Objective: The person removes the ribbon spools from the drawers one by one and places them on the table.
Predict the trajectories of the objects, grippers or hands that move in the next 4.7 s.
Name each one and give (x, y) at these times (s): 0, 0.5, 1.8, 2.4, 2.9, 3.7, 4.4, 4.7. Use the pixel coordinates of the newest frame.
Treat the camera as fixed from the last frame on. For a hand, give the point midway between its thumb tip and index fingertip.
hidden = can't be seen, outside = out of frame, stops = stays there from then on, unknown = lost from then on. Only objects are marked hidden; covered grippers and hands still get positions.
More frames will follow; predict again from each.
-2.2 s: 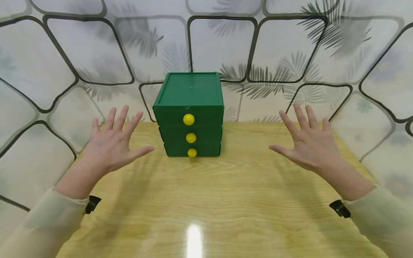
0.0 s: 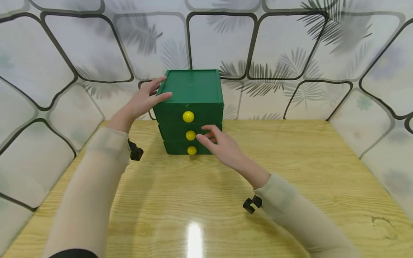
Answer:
green top drawer with yellow knob: (188, 114) (188, 114) (188, 113) (188, 121) (187, 130) (185, 141) (183, 146) (183, 146)
right hand: (199, 132) (192, 129) (184, 120) (183, 129) (181, 137) (179, 151) (177, 157) (178, 156)

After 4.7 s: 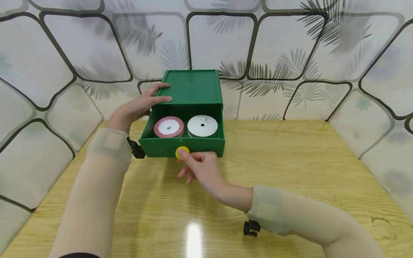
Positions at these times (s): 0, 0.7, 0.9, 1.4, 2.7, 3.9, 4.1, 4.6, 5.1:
right hand: (177, 157) (211, 158) (226, 155) (240, 126) (178, 114) (167, 126) (167, 127) stops

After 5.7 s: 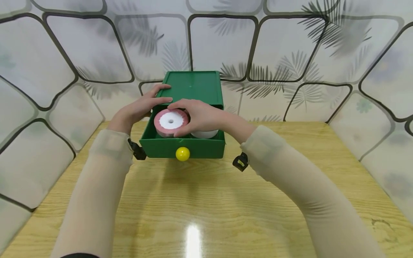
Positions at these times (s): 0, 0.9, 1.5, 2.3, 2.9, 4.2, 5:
pink ribbon spool: (171, 123) (209, 107) (241, 107) (246, 130) (244, 141) (243, 147) (243, 147)
right hand: (171, 121) (209, 107) (241, 108) (246, 130) (245, 140) (250, 133) (241, 115)

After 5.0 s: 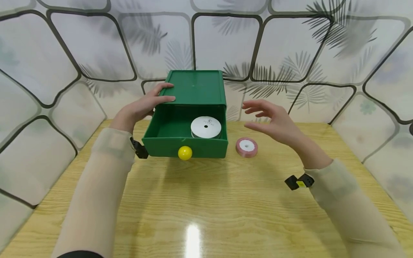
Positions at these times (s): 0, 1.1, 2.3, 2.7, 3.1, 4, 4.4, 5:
white ribbon spool: (206, 128) (206, 128) (188, 127) (189, 127) (189, 128) (189, 127) (189, 124) (205, 108)
right hand: (244, 115) (198, 128) (182, 130) (185, 123) (185, 125) (187, 127) (187, 124) (204, 109)

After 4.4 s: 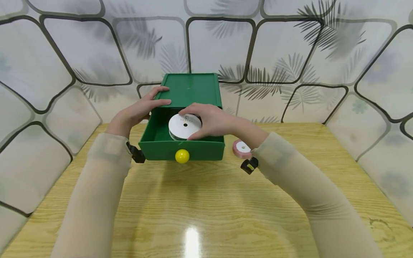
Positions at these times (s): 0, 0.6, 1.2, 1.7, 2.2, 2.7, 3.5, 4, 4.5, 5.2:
white ribbon spool: (185, 127) (202, 111) (235, 110) (257, 126) (270, 137) (271, 145) (267, 147) stops
right hand: (183, 127) (199, 112) (232, 109) (255, 126) (267, 137) (268, 145) (264, 147) (265, 144) (260, 141) (233, 164)

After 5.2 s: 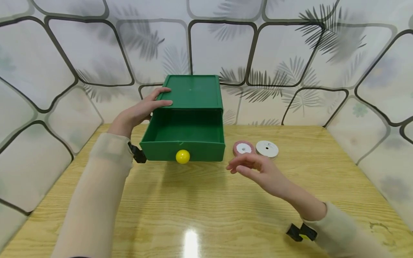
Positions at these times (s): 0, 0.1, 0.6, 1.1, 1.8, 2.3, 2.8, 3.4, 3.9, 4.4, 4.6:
green top drawer with yellow knob: (183, 151) (183, 151) (183, 151) (183, 151) (184, 145) (187, 129) (188, 120) stops
right hand: (233, 166) (225, 169) (193, 170) (181, 166) (182, 156) (186, 137) (187, 128) (187, 127) (189, 149) (188, 142) (187, 142)

